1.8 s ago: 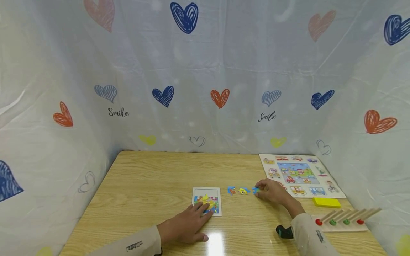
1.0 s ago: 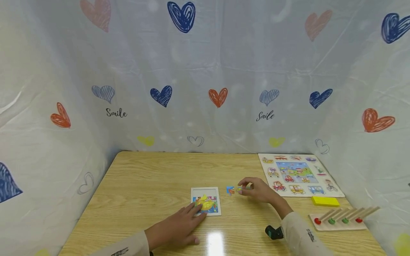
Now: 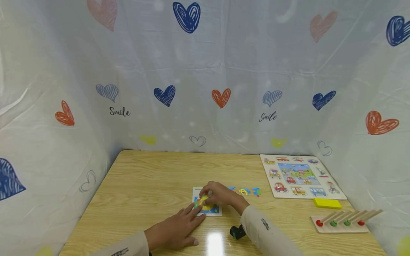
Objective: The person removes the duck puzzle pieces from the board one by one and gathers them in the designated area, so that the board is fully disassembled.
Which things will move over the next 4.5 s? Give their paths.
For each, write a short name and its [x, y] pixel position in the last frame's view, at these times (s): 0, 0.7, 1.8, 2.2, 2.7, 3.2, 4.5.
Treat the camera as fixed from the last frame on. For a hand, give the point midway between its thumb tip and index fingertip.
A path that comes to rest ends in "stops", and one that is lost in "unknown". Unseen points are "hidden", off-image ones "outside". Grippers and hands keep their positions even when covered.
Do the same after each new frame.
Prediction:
blue and orange puzzle piece: [199, 201] [199, 200] [200, 201] [201, 201] [200, 200] [201, 200] [226, 193]
right hand: [200, 201] [200, 202] [200, 203] [199, 202] [198, 202] [199, 203] [225, 194]

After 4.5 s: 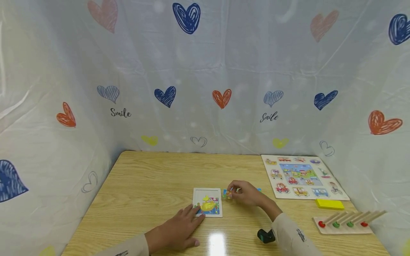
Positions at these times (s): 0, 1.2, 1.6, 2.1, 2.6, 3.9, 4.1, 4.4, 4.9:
blue and orange puzzle piece: [227, 194] [236, 205] [236, 205] [235, 205] [234, 205] hidden hidden hidden hidden
right hand: [227, 195] [236, 208] [235, 207] [234, 207] [234, 207] [205, 203] stops

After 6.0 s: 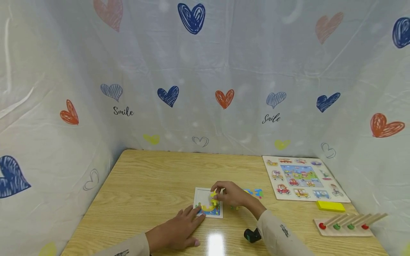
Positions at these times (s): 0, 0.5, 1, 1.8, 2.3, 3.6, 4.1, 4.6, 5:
yellow cross-shaped puzzle piece: [214, 197] [232, 199] [244, 201] [247, 204] [248, 205] [248, 205] hidden hidden hidden
right hand: [211, 196] [230, 196] [243, 199] [248, 205] [248, 207] [245, 203] [219, 202] [213, 204] [213, 204]

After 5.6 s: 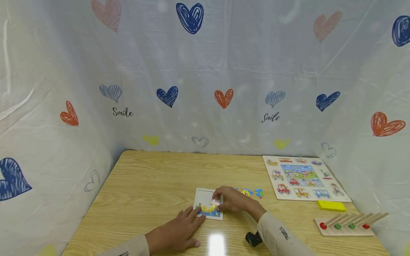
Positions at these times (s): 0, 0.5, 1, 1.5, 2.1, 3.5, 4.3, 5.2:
pink multicolored puzzle piece: [216, 202] [216, 201] [216, 202] [215, 202] [216, 202] [215, 200] [253, 203] [265, 207]
right hand: [213, 206] [213, 205] [212, 204] [211, 203] [212, 204] [212, 201] [250, 201] [262, 208]

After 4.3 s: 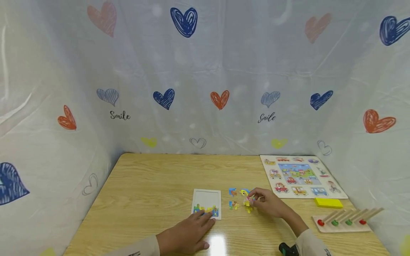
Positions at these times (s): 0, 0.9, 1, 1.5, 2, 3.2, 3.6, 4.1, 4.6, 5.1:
pink multicolored puzzle piece: [250, 201] [263, 205] [262, 206] [261, 206] [261, 206] hidden [261, 206] stops
left hand: [211, 233] [211, 233] [211, 233] [211, 233] [211, 233] [192, 220] [192, 225] [191, 221] [191, 219] unknown
right hand: [248, 199] [260, 206] [259, 206] [258, 207] [258, 206] [229, 206] [212, 211] [211, 210] [198, 212] [197, 212]

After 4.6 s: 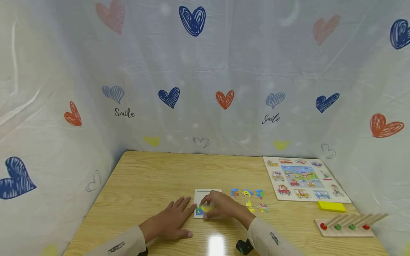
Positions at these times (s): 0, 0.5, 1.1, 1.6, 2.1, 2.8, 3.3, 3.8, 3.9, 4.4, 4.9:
blue and green corner puzzle piece: [200, 210] [199, 211] [200, 210] [200, 209] [200, 210] [203, 209] [230, 213] [240, 221] stops
right hand: [201, 212] [199, 212] [198, 212] [198, 213] [198, 212] [200, 208] [226, 209] [238, 217] [237, 218] [239, 224] [237, 225]

